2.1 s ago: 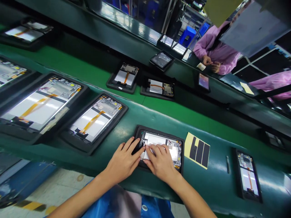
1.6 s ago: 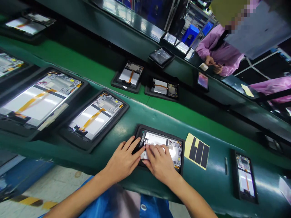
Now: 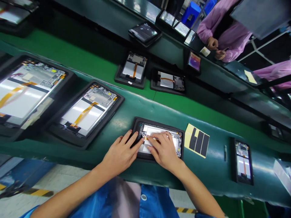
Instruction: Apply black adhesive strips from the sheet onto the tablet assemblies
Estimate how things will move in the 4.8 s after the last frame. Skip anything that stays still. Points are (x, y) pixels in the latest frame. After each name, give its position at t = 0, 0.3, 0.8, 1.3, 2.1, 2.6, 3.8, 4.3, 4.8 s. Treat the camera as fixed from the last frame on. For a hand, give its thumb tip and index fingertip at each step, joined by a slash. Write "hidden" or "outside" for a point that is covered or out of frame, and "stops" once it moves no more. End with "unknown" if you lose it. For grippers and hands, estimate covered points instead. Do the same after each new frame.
open tablet assembly in black tray: (159, 140) (159, 140) (159, 140) (159, 140) (159, 140) (159, 140) (159, 140) (157, 144) (159, 104)
open tablet assembly in black tray: (133, 68) (133, 68) (133, 68) (133, 68) (133, 68) (133, 68) (133, 68) (159, 81) (183, 76)
black adhesive strip: hidden hidden hidden (199, 142) (210, 137) (154, 148) hidden hidden hidden
left hand: (135, 148)/(144, 139) (139, 145)/(143, 137) (188, 151)/(187, 143) (191, 150)/(193, 142) (192, 149)/(195, 143) (146, 122)/(154, 119) (142, 152)/(146, 137) (139, 159)/(138, 160) (138, 112)/(139, 117)
right hand: (149, 146)/(146, 138) (179, 146)/(177, 141) (199, 138)/(196, 136) (197, 136)/(196, 139) (215, 134)/(211, 137) (157, 145)/(156, 148) (166, 113)/(165, 113) (163, 98)/(161, 89) (198, 87)/(205, 72)

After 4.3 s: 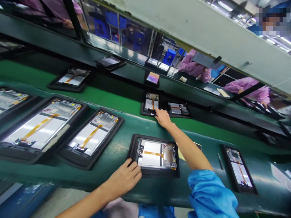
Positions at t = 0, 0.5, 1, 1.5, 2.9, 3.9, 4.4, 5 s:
open tablet assembly in black tray: (154, 156) (150, 120) (145, 102) stops
open tablet assembly in black tray: (151, 103) (171, 98) (165, 129) (153, 151) (151, 155) stops
left hand: (139, 175)/(138, 176) (136, 129)/(137, 133) (157, 132)/(160, 131) unknown
right hand: (156, 117)/(153, 110) (176, 106)/(178, 96) (168, 139)/(175, 125) (173, 163)/(186, 147) (139, 171)/(138, 155) (142, 168)/(139, 153) (138, 160)/(137, 161) (139, 152)/(138, 154)

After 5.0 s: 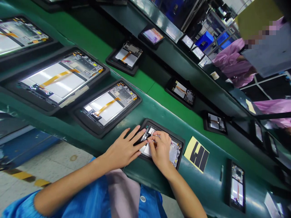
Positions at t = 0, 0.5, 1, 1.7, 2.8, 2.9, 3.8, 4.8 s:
open tablet assembly in black tray: (161, 145) (160, 145) (168, 133) (186, 112) (191, 102) stops
left hand: (140, 151)/(148, 141) (140, 146)/(147, 135) (124, 139)/(133, 132) (129, 143)/(137, 140) (148, 135)/(146, 135) (146, 136)/(146, 135) (144, 145)/(149, 139) (144, 146)/(150, 139)
right hand: (150, 138)/(149, 139) (159, 166)/(161, 159) (179, 158)/(177, 156) (197, 126)/(194, 119) (151, 148)/(152, 139) (151, 147)/(152, 139) (150, 149)/(151, 139) (155, 145)/(152, 138)

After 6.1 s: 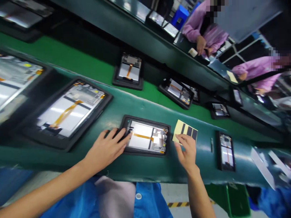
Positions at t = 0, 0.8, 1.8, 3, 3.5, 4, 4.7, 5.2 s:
open tablet assembly in black tray: (145, 136) (145, 136) (145, 136) (145, 136) (145, 136) (145, 136) (145, 121) (142, 79)
open tablet assembly in black tray: (129, 70) (129, 70) (129, 70) (129, 70) (129, 70) (129, 70) (167, 79) (173, 96)
black adhesive strip: hidden (188, 138) (195, 133) (131, 136) (132, 137) (131, 133) hidden hidden
left hand: (123, 143)/(131, 135) (178, 153)/(179, 143) (178, 152)/(179, 146) (121, 144)/(127, 138) (127, 146)/(132, 135) (127, 145)/(133, 134) (129, 135)/(127, 138) (155, 109)/(154, 102)
right hand: (177, 142)/(174, 137) (187, 133)/(187, 142) (195, 129)/(193, 133) (136, 134)/(135, 136) (137, 134)/(136, 136) (154, 128)/(154, 122) (175, 88)/(185, 75) (177, 105)/(196, 91)

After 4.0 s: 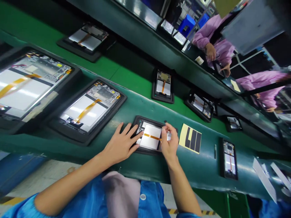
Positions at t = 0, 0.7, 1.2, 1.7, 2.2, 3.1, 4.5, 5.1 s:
open tablet assembly in black tray: (152, 136) (157, 123) (161, 87) stops
open tablet assembly in black tray: (163, 85) (180, 84) (185, 101) (156, 128) (154, 132) stops
left hand: (138, 144)/(144, 134) (141, 134)/(138, 137) (167, 112)/(165, 105) (143, 127)/(145, 123) (136, 130)/(135, 130) (136, 138)/(140, 130) (135, 141)/(139, 133) (134, 141)/(140, 133)
right hand: (164, 129)/(164, 124) (185, 94)/(195, 82) (187, 110)/(205, 98) (166, 147)/(177, 135) (144, 138)/(146, 126) (144, 141)/(144, 129) (141, 146)/(142, 131) (143, 144)/(143, 129)

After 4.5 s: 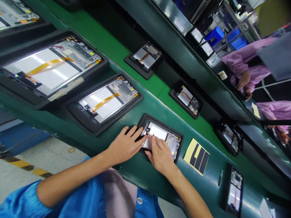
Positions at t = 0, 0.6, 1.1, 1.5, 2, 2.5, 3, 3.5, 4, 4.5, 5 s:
right hand: (146, 151)/(152, 136) (148, 150)/(154, 135) (150, 148)/(155, 132) (152, 147)/(155, 132) (148, 149)/(152, 133) (149, 151)/(155, 135) (151, 149)/(156, 136) (155, 144)/(154, 136) (150, 135)/(148, 137) (150, 135)/(149, 137) (156, 137)/(154, 135)

